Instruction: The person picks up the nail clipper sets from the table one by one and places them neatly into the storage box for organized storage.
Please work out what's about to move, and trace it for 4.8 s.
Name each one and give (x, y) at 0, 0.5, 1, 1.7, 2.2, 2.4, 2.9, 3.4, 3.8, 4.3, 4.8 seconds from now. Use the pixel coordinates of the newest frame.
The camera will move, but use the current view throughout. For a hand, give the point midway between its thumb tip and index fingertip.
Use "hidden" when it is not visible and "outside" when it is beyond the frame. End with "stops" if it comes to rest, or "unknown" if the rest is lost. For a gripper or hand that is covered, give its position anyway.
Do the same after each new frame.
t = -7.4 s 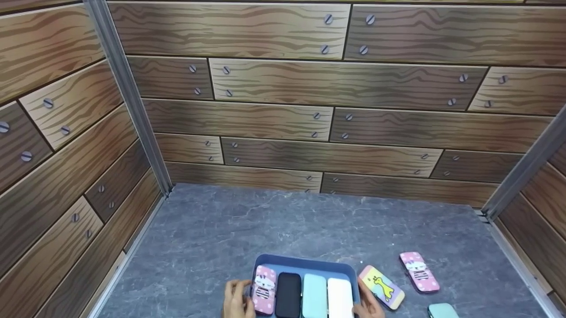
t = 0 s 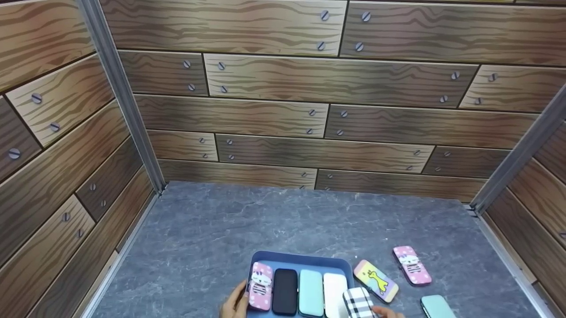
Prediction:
black and white plaid case: hidden (355, 302) (348, 298) (340, 296) (337, 297) (336, 297) (333, 298) (330, 300) (325, 298) (314, 295) (302, 292)

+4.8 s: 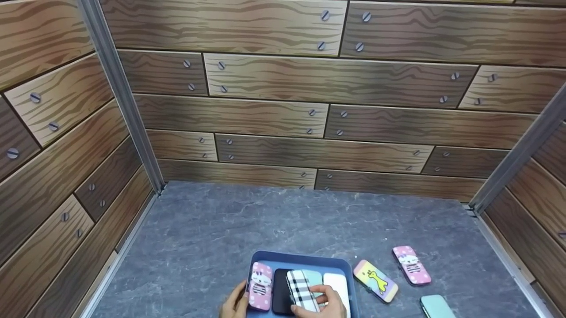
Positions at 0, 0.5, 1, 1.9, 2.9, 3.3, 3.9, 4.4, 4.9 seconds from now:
black and white plaid case: (302, 292) (294, 287) (288, 284) (273, 281) (265, 283) (262, 283) stops
right hand: (310, 296) (301, 290) (297, 289) (280, 288) (271, 288) (269, 289) (268, 289) (272, 293) (276, 298)

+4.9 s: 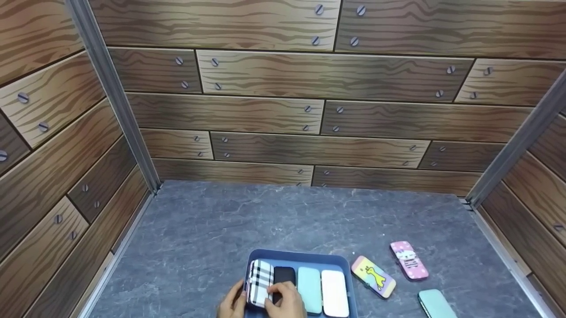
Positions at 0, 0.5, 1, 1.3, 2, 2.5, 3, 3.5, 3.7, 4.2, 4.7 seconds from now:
right hand: (274, 296) (283, 298) (305, 288) (318, 284) (347, 279) (367, 278) (377, 280) (378, 278) (378, 279) (377, 286) (378, 293)

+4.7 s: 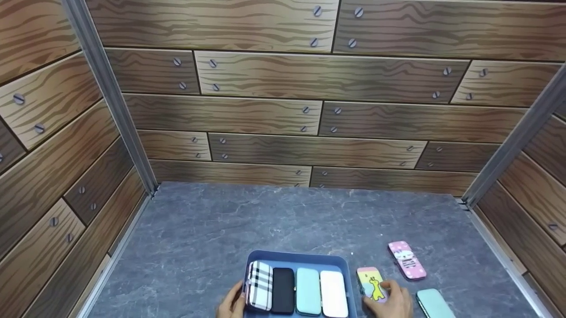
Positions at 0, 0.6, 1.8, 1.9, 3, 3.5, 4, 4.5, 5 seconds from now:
pastel giraffe case: (373, 287) (377, 289) (365, 277) (364, 277) (339, 275) (332, 278) (320, 279) (312, 279) (303, 281)
right hand: (377, 293) (380, 295) (369, 284) (367, 283) (343, 283) (336, 286) (326, 286) (318, 286) (310, 289)

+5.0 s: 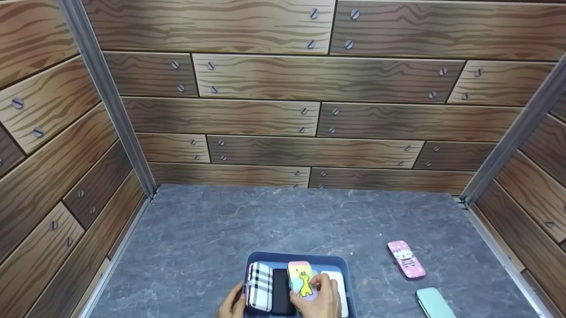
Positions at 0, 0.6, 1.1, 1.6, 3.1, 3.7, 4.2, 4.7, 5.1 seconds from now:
pastel giraffe case: (302, 282) (293, 282) (289, 284) (288, 286) stops
right hand: (310, 289) (300, 289) (296, 289) (297, 293) (289, 295) (294, 293) (298, 293) (319, 288) (335, 284)

